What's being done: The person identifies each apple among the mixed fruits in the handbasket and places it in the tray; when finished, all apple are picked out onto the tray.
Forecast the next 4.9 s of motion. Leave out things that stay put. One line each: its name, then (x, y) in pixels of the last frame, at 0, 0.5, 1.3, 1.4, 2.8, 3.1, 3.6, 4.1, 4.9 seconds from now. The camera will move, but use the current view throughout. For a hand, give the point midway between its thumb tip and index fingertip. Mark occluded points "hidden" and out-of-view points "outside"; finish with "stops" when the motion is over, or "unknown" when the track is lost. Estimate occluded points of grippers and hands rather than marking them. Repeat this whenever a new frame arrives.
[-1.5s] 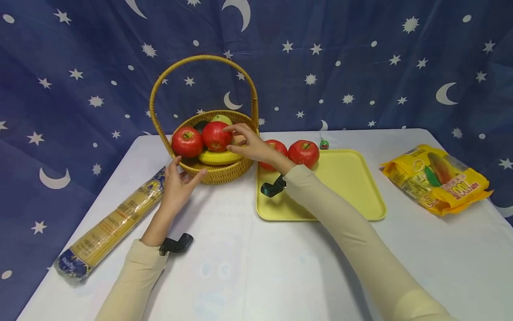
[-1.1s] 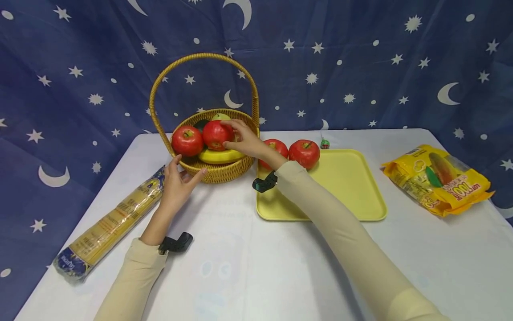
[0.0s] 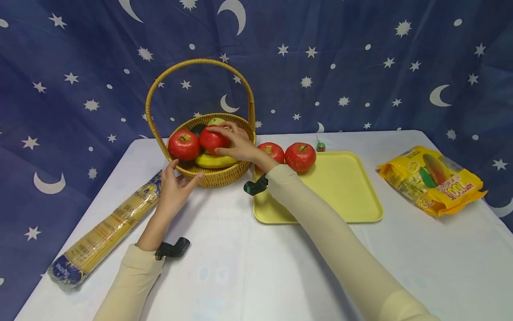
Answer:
red apple: (213, 139) (213, 140) (213, 144) (213, 144) (214, 149) (215, 150) (217, 150) (218, 151) (224, 150)

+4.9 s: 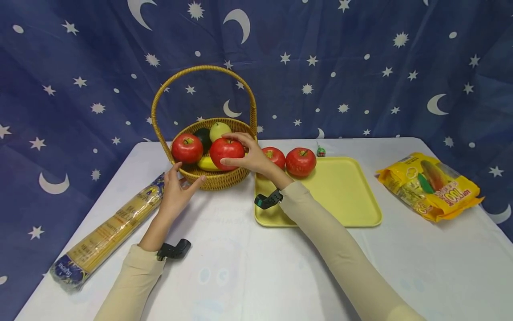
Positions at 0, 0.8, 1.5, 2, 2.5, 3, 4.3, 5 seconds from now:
red apple: (227, 153) (231, 153) (234, 155) (238, 158) (240, 161) (248, 165) (262, 180) (268, 186)
right hand: (222, 147) (227, 146) (228, 150) (233, 153) (236, 157) (244, 161) (255, 177) (261, 183)

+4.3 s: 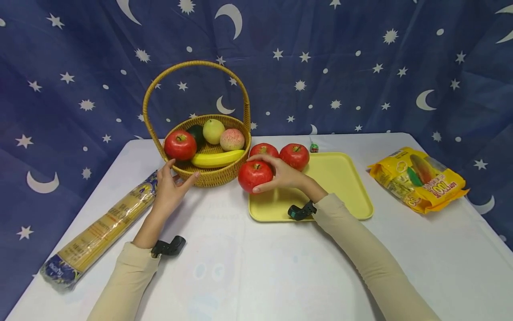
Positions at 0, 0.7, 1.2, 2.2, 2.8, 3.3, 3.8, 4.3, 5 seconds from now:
red apple: (256, 177) (262, 182) (266, 186) stops
right hand: (249, 174) (255, 180) (260, 185) (266, 183) (267, 179) (267, 178) (269, 172) (268, 169) (262, 172)

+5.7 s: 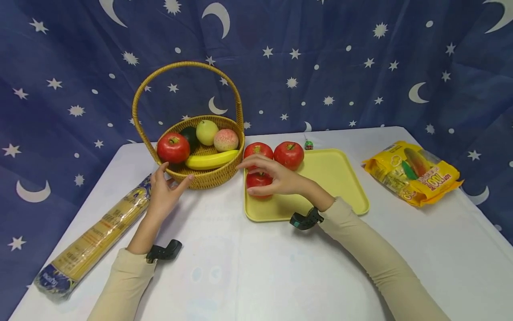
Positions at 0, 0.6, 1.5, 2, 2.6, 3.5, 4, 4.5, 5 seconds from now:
right hand: (243, 181) (224, 181) (198, 180) (190, 172) (185, 158) (184, 148) (181, 151) (176, 149) (173, 152)

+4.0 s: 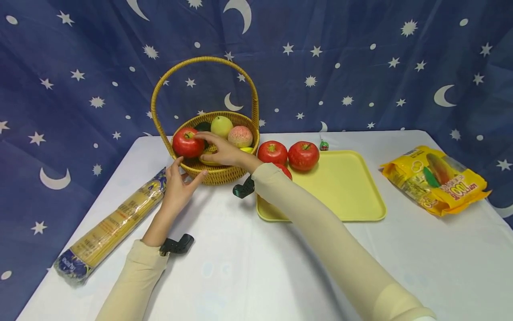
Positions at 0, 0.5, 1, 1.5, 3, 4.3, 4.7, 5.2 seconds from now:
right hand: (197, 147) (192, 145) (189, 147) (194, 153) (188, 149) (189, 150) (189, 150) (188, 142)

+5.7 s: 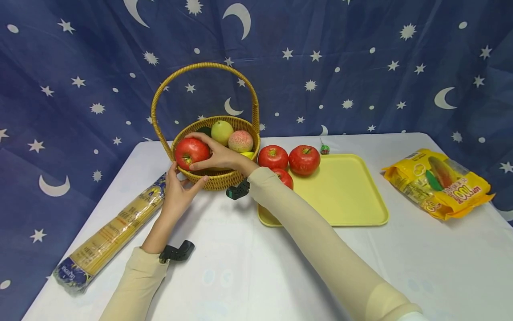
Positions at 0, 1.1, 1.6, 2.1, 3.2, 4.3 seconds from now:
right hand: (188, 151) (192, 154) (192, 154) (193, 154) (197, 156) (201, 155)

